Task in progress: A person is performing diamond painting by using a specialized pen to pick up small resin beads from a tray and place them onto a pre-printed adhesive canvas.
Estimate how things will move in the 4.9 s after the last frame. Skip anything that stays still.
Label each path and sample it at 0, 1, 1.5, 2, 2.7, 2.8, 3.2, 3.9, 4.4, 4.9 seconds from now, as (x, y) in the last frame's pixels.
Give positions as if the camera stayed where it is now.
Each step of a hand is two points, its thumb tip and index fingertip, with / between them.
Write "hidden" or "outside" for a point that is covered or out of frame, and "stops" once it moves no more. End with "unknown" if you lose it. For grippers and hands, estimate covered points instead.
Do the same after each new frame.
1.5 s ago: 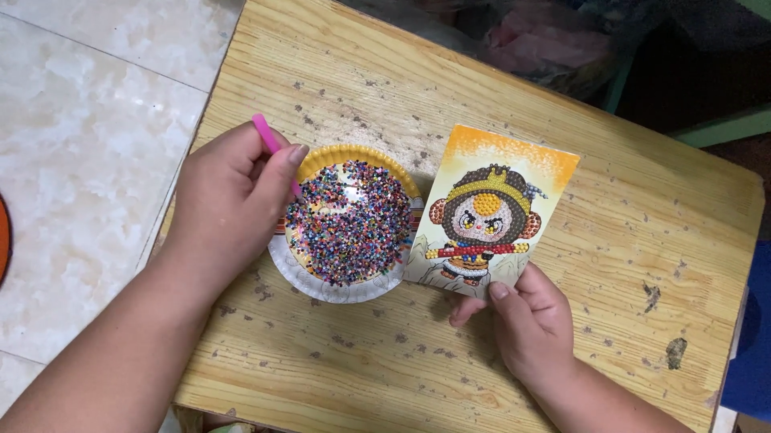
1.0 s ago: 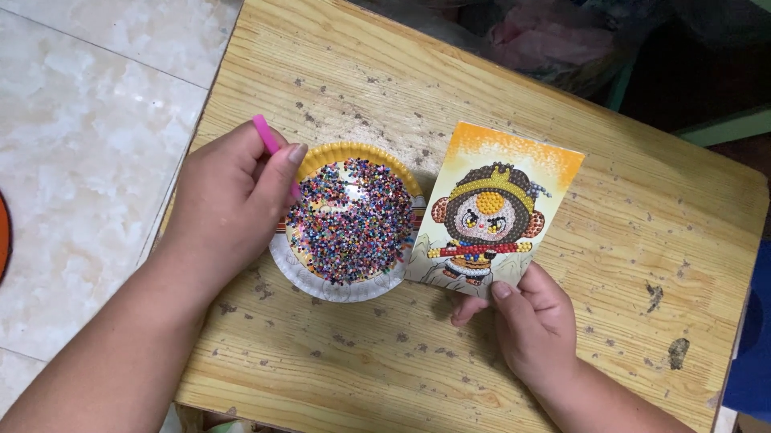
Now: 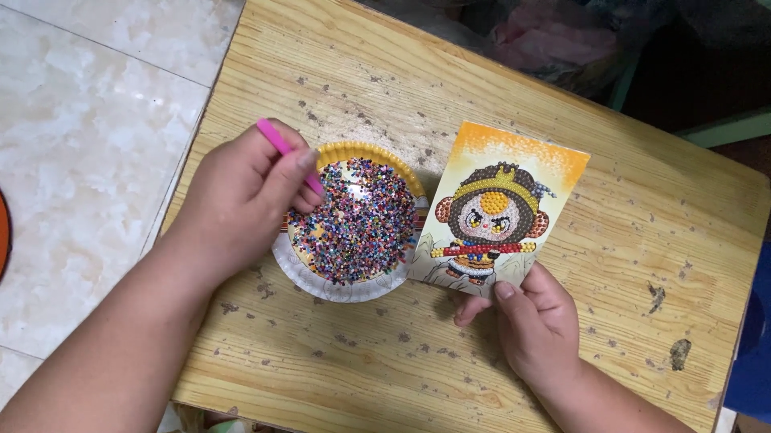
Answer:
pink diamond painting pen: (292, 158) (311, 180) (307, 179) (303, 177) (316, 184) (317, 187) (313, 183) (306, 180) (300, 178) (312, 186)
left hand: (310, 158)/(315, 177) (330, 180)/(311, 203) (329, 179)/(310, 200) (317, 178)/(316, 197) (337, 199)/(322, 206) (339, 201)/(326, 208) (335, 197)/(320, 204) (326, 186)/(314, 197) (316, 181)/(309, 198) (330, 197)/(328, 200)

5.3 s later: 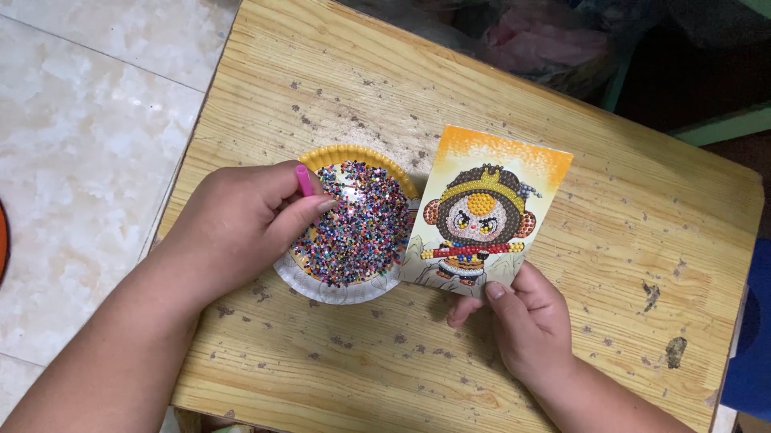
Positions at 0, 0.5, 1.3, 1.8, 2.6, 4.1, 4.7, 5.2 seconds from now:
pink diamond painting pen: (310, 192) (293, 174) hidden hidden (407, 297) (436, 301) stops
monkey king diamond painting card: (487, 212) (484, 212) (463, 218) stops
left hand: (328, 205)/(317, 214) (314, 182)/(318, 198) outside outside (426, 316)/(436, 276) (426, 309)/(454, 300) (430, 308)/(456, 300) (424, 304)/(461, 299)
right hand: (492, 285)/(472, 275) (491, 283)/(470, 274) (484, 285)/(462, 280) (485, 284)/(456, 277) (487, 286)/(459, 279) (485, 286)/(463, 285) (488, 286)/(461, 275) (488, 286)/(461, 278)

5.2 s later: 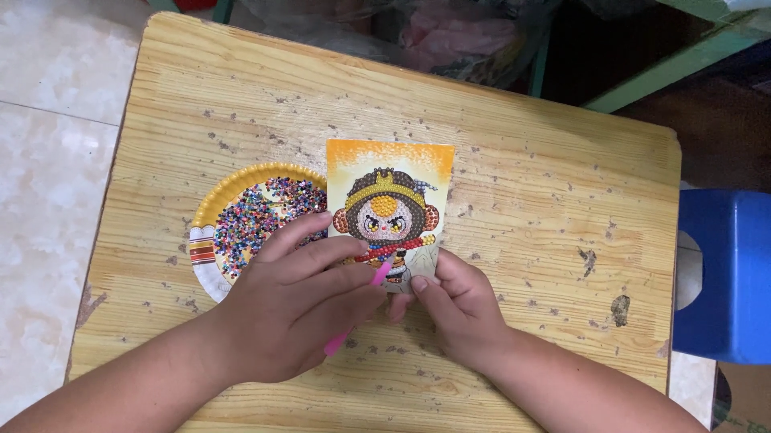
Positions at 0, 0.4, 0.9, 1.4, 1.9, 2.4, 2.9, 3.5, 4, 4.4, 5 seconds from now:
pink diamond painting pen: (359, 304) (360, 304) (233, 187) (299, 218) (304, 225) (308, 236) (305, 235) (276, 209) (268, 208) (258, 193) (264, 195)
monkey king diamond painting card: (387, 216) (387, 215) (442, 184) stops
left hand: (349, 306)/(380, 294) (356, 304)/(384, 286) (251, 190)/(256, 195) (317, 231)/(310, 232) (324, 237)/(317, 243) (322, 248)/(312, 260) (319, 252)/(296, 266) (292, 210)/(286, 236) (282, 211)/(275, 233) (272, 191)/(263, 216) (279, 193)/(272, 216)
right hand: (416, 278)/(392, 274) (416, 276)/(393, 277) (447, 257)/(435, 252) (448, 257)/(436, 242) (447, 257)/(438, 249) (446, 258)/(434, 249) (446, 257)/(435, 250) (446, 258)/(434, 243) (445, 259)/(433, 245) stops

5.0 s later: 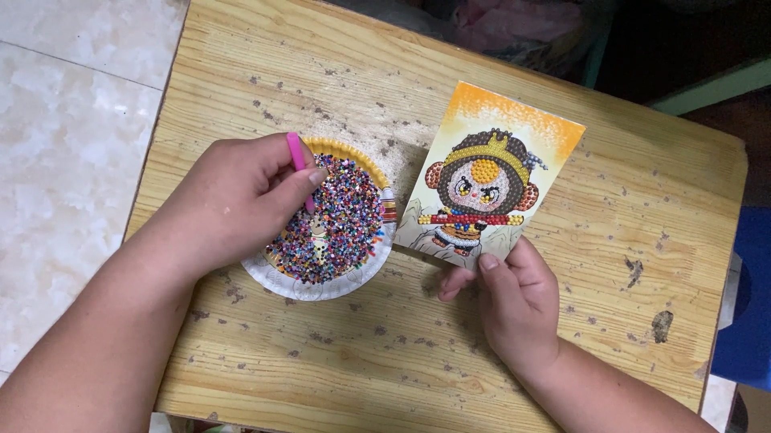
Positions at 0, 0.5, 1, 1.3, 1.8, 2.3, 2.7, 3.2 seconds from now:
pink diamond painting pen: (302, 174) (304, 174) (331, 200) (385, 252) (394, 249) (395, 249) (296, 199) (270, 161)
monkey king diamond painting card: (488, 176) (488, 176) (453, 191) (441, 199) (435, 198) (433, 198) (438, 198) (442, 199)
left hand: (318, 174)/(309, 197) (319, 176)/(313, 197) (348, 220)/(359, 211) (400, 262)/(411, 243) (412, 262)/(416, 242) (410, 258)/(418, 242) (325, 210)/(328, 192) (287, 142)/(282, 184)
right hand: (486, 259)/(471, 250) (486, 257)/(472, 249) (463, 264)/(445, 273) (455, 270)/(431, 274) (450, 269)/(429, 279) (449, 268)/(428, 281) (456, 267)/(429, 262) (468, 259)/(456, 266)

